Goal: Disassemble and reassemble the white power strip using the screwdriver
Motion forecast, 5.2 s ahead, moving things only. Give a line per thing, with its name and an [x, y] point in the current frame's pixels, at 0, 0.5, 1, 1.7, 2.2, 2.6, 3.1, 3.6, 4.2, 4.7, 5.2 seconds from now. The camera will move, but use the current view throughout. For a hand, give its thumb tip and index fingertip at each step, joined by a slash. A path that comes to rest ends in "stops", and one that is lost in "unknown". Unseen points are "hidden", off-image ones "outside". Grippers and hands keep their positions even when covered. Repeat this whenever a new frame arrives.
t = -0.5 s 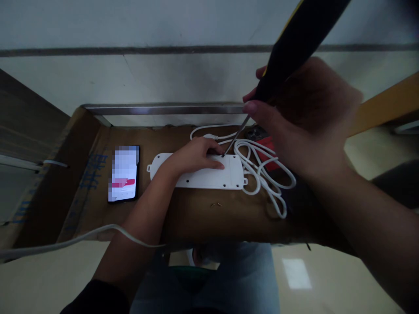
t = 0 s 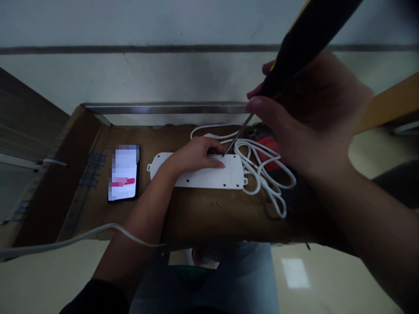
black and yellow screwdriver: [285, 66] [330, 51] [292, 79] [242, 117] [193, 130] [193, 129] [165, 150] [193, 149] [201, 138] [198, 149] [202, 147]
small metal screw: hidden [223, 145] [216, 169] [205, 208] stops
left hand: [224, 166]/[224, 155] [223, 149]/[222, 150] [206, 220]/[203, 218] [203, 209]/[202, 208] [186, 178]/[193, 170] [188, 179]/[187, 175] [176, 194]/[194, 158] [180, 189]/[196, 181] [192, 191]/[186, 179] [189, 187]/[196, 182] [190, 186]/[199, 184]
right hand: [246, 107]/[264, 84] [314, 54]/[330, 38] [240, 115]/[260, 93] [212, 164]/[220, 134] [178, 179]/[173, 146] [170, 186]/[171, 118] [113, 150]/[191, 126] [151, 177]/[158, 126] [162, 157]/[180, 103] [165, 176]/[178, 121] [188, 169]/[183, 106]

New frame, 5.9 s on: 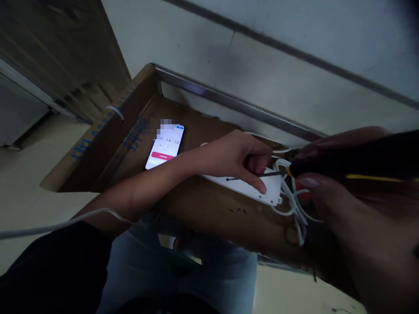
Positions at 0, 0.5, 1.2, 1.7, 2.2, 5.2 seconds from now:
black and yellow screwdriver: [321, 163] [317, 157] [316, 162] [313, 167] [311, 163] [308, 164]
left hand: [273, 196]/[256, 178] [269, 188]/[258, 178] [267, 190]/[256, 181] [259, 187]/[257, 184] [269, 189]/[252, 176] [253, 183]/[252, 178]
right hand: [282, 178]/[310, 149] [279, 184]/[326, 140] [275, 186]/[315, 146] [280, 181]/[301, 147] [290, 183]/[313, 142] unknown

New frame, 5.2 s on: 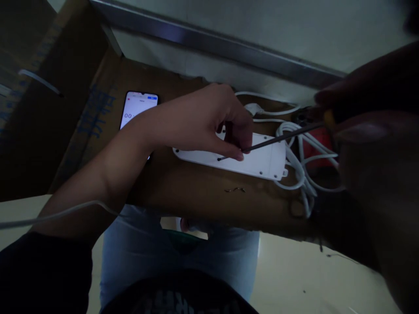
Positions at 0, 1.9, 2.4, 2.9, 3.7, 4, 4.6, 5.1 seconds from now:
black and yellow screwdriver: [334, 116] [332, 111] [325, 131] [351, 112] [377, 95] [353, 98] [373, 88] [394, 79]
left hand: [247, 158]/[245, 152] [264, 154]/[266, 152] [264, 171]/[251, 157] [271, 166]/[279, 166] [267, 159]/[263, 149] [253, 156]/[266, 156] [268, 162]/[269, 155] [270, 158]/[266, 154]

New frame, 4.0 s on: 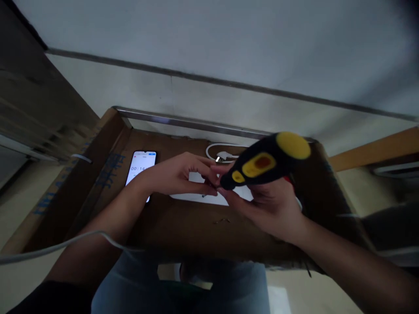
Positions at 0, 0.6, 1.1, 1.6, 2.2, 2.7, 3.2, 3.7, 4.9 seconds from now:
black and yellow screwdriver: [251, 167] [256, 163] [260, 161] [268, 159] [265, 161] [258, 155] [260, 158] [264, 164] [264, 169]
left hand: [216, 197]/[224, 196] [224, 200]/[226, 195] [224, 198]/[224, 195] [223, 197]/[223, 195] [223, 197]/[222, 194] [226, 199]/[216, 190] [228, 201]/[214, 187] [221, 196]/[220, 189] [198, 199]/[212, 181]
right hand: [223, 194]/[218, 186] [224, 192]/[219, 177] [222, 195]/[218, 176] [223, 193]/[220, 178] [220, 197]/[217, 177] [220, 198]/[217, 179] [224, 195]/[224, 175] [222, 198]/[223, 178] [224, 191]/[227, 178]

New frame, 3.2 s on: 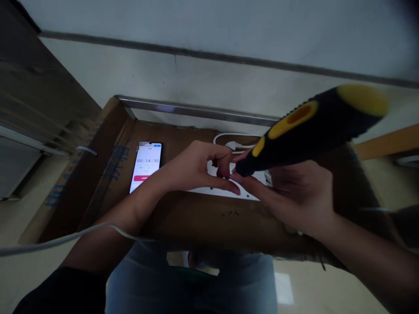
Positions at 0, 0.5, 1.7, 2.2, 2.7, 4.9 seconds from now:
black and yellow screwdriver: [280, 145] [286, 151] [285, 157] hidden hidden [287, 132]
left hand: [240, 193]/[225, 178] [233, 188]/[231, 180] [206, 191]/[220, 172] [204, 191]/[223, 173] [204, 192]/[222, 169] [220, 163]/[228, 165]

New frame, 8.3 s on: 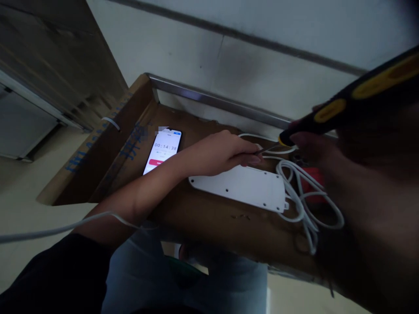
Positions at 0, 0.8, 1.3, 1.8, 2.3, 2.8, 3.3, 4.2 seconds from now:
black and yellow screwdriver: [318, 120] [334, 109] [325, 101] [324, 102] [333, 109] [318, 104] [328, 101] [337, 96]
left hand: [264, 160]/[256, 169] [268, 159]/[259, 163] [262, 158]/[260, 158] [270, 159]/[251, 156] [257, 160]/[251, 158] [259, 163]/[257, 160] [259, 164]/[250, 158] [255, 167]/[241, 162]
right hand: [290, 145]/[315, 107] [272, 155]/[293, 125] [270, 151]/[288, 120] [267, 150]/[286, 131] [264, 148]/[292, 132] [266, 153]/[288, 115] [261, 148]/[270, 126] [282, 142]/[288, 125]

